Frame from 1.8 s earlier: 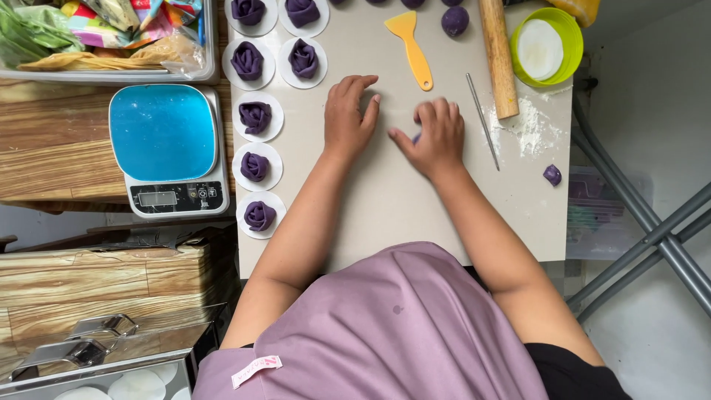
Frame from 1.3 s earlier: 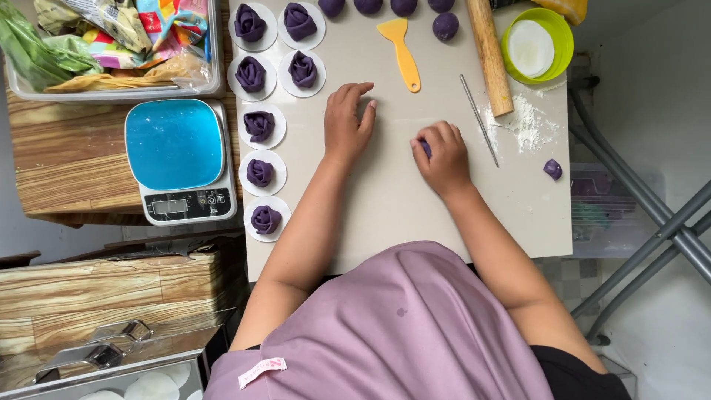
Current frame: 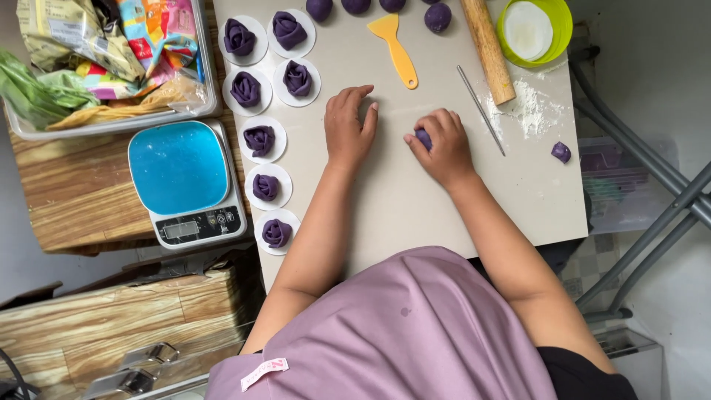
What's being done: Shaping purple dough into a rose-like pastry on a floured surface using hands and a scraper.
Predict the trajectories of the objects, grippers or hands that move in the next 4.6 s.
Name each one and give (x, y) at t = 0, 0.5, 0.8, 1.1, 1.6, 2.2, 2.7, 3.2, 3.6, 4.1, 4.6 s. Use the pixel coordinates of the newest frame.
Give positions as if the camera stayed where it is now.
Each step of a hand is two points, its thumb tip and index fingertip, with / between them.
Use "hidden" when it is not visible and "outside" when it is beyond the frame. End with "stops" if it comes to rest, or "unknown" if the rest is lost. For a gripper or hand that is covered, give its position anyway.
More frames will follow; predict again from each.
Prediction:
purple dough piece: (424, 139) (472, 189) (460, 195) (449, 158) (450, 157) (417, 128) (409, 130) (414, 123) (406, 123) (392, 117) (386, 117)
left hand: (372, 104)/(370, 89) (375, 104)/(371, 89) (378, 103)/(374, 88) (379, 106)/(375, 91) (380, 106)/(376, 91) (420, 141)/(416, 118) (403, 129)/(404, 124) (414, 143)/(407, 116) (405, 132)/(401, 120) (399, 123)/(381, 102) (393, 113)/(385, 110)
right hand: (405, 137)/(419, 132) (449, 177)/(467, 188) (440, 187)/(459, 197) (426, 149)/(449, 154) (431, 148)/(447, 155) (436, 96)/(433, 94) (420, 108)/(422, 95) (401, 125)/(415, 90) (393, 130)/(391, 108) (408, 115)/(394, 106) (389, 130)/(395, 99)

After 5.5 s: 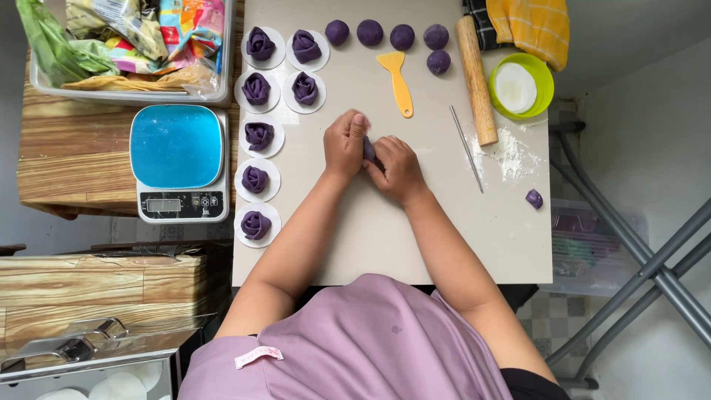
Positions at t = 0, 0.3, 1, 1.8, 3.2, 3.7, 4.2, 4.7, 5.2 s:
left hand: (357, 112)/(366, 132) (368, 121)/(369, 149) (378, 126)/(372, 147) (345, 102)/(352, 125) (361, 117)/(366, 146) (369, 117)/(369, 145) (362, 113)/(372, 125) (352, 111)/(362, 139) (361, 116)/(361, 143)
right hand: (361, 160)/(375, 161) (365, 163)/(377, 163) (371, 158)/(380, 158) (358, 158)/(361, 148) (362, 164)/(373, 155) (372, 150)/(377, 151) (366, 154)/(377, 153) stops

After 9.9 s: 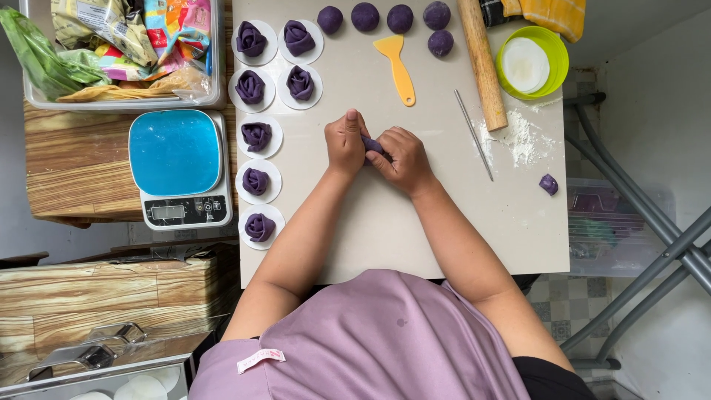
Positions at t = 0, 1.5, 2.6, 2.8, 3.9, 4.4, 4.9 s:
left hand: (351, 110)/(368, 138) (346, 107)/(361, 132) (366, 113)/(375, 137) (369, 114)/(372, 141) (366, 110)/(373, 135) (350, 109)/(369, 122) (343, 108)/(363, 129)

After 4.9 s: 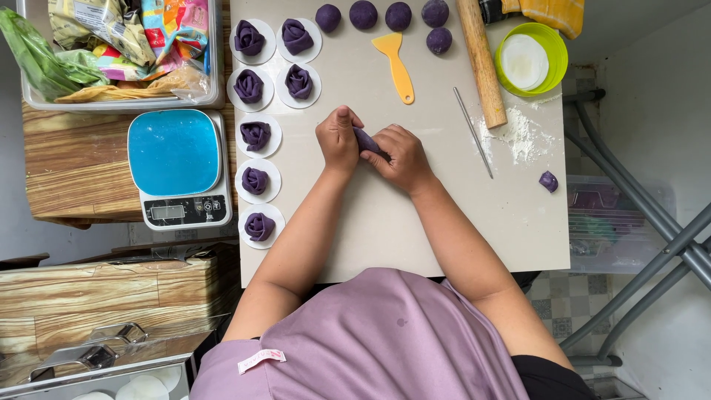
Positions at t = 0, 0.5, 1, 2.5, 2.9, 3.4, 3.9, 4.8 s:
left hand: (341, 107)/(361, 128) (354, 105)/(365, 128) (362, 102)/(363, 126) (358, 106)/(359, 136) (366, 108)/(370, 138) (357, 105)/(371, 127) (346, 107)/(366, 131) (364, 109)/(369, 139)
right hand: (360, 153)/(373, 151) (364, 150)/(374, 150) (368, 146)/(377, 145) (362, 154)/(377, 146) (370, 145)/(381, 148) stops

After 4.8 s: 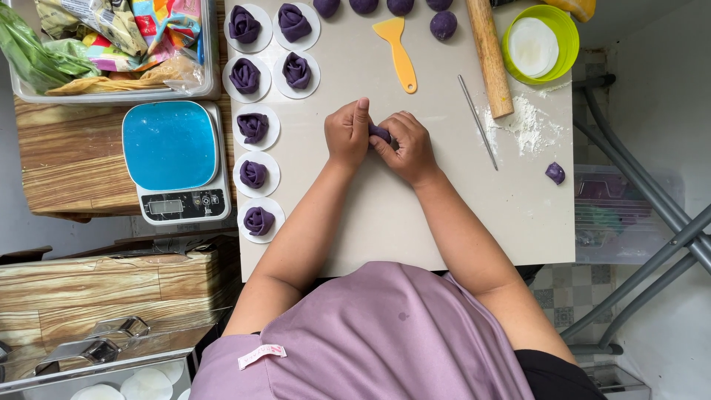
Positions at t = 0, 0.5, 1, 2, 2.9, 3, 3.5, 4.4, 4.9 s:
left hand: (363, 100)/(369, 131) (344, 97)/(363, 119) (351, 98)/(357, 126) (346, 95)/(360, 122) (363, 98)/(362, 129) (363, 99)/(361, 128) (360, 96)/(368, 128) (337, 96)/(354, 123) (354, 97)/(363, 126)

